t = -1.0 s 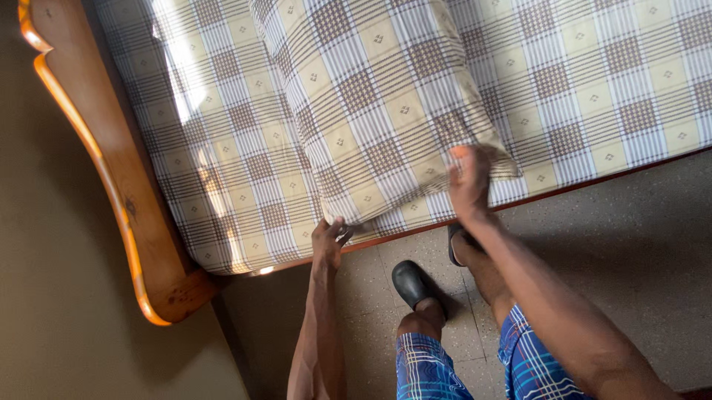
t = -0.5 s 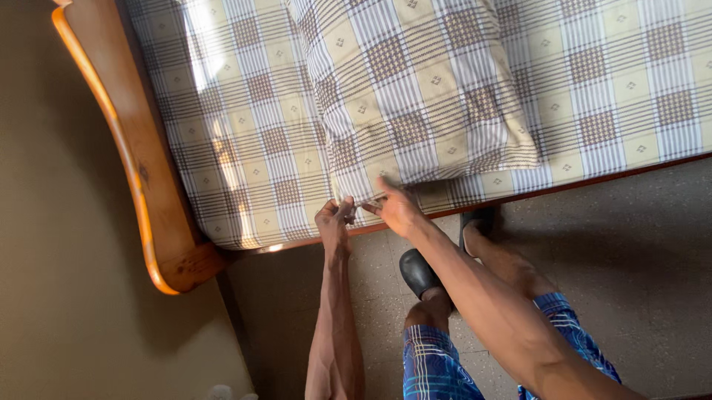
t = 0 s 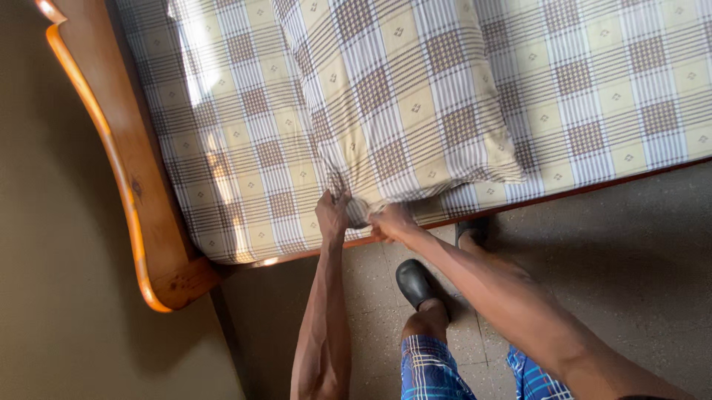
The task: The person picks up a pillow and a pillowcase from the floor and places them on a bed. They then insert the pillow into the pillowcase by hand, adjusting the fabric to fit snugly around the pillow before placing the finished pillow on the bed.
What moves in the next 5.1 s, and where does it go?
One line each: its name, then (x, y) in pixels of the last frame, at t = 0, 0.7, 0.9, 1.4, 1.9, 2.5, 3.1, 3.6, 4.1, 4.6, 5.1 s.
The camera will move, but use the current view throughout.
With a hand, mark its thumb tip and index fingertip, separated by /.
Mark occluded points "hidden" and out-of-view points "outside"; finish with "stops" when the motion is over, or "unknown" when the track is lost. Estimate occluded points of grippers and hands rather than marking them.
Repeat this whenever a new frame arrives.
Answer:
pillow in plaid pillowcase: (395, 89) (389, 74) (389, 49) outside (349, 43) (354, 72) (361, 79) (345, 75) (345, 79) (353, 89) (359, 69)
left hand: (347, 193)/(341, 203) (308, 107)/(313, 125) (330, 42)/(325, 41) outside (395, 174)/(380, 162) (354, 225)/(349, 223) (307, 209)/(305, 215) (324, 218)/(319, 221) (374, 179)/(371, 175) (338, 238)/(338, 219) (331, 170)/(325, 182)
right hand: (367, 219)/(371, 223) (450, 25)/(461, 29) (449, 29)/(447, 40) (426, 98)/(417, 93) (475, 37)/(467, 18) (504, 132)/(517, 126) (393, 155)/(391, 165) (371, 132)/(380, 146) (369, 149)/(369, 160) (381, 217)/(400, 215) (444, 175)/(443, 178)

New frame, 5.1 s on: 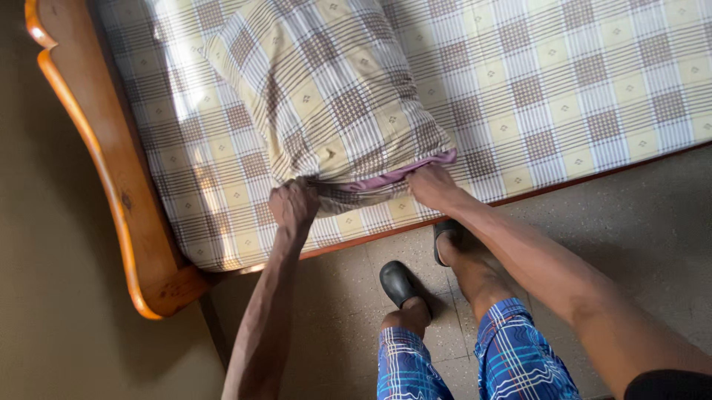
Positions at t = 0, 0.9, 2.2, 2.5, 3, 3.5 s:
pillow in plaid pillowcase: (332, 91) (327, 90) (336, 121) (338, 117) (338, 121) (345, 125)
left hand: (309, 182)/(304, 194) (406, 184)/(399, 178) (312, 267)/(316, 262) (323, 257)/(325, 250) (326, 230)/(319, 227) (280, 195)/(276, 195)
right hand: (413, 184)/(413, 187) (441, 145)/(441, 142) (461, 177)/(460, 181) (459, 191)/(456, 190) (423, 166)/(432, 169) (410, 91)/(414, 93)

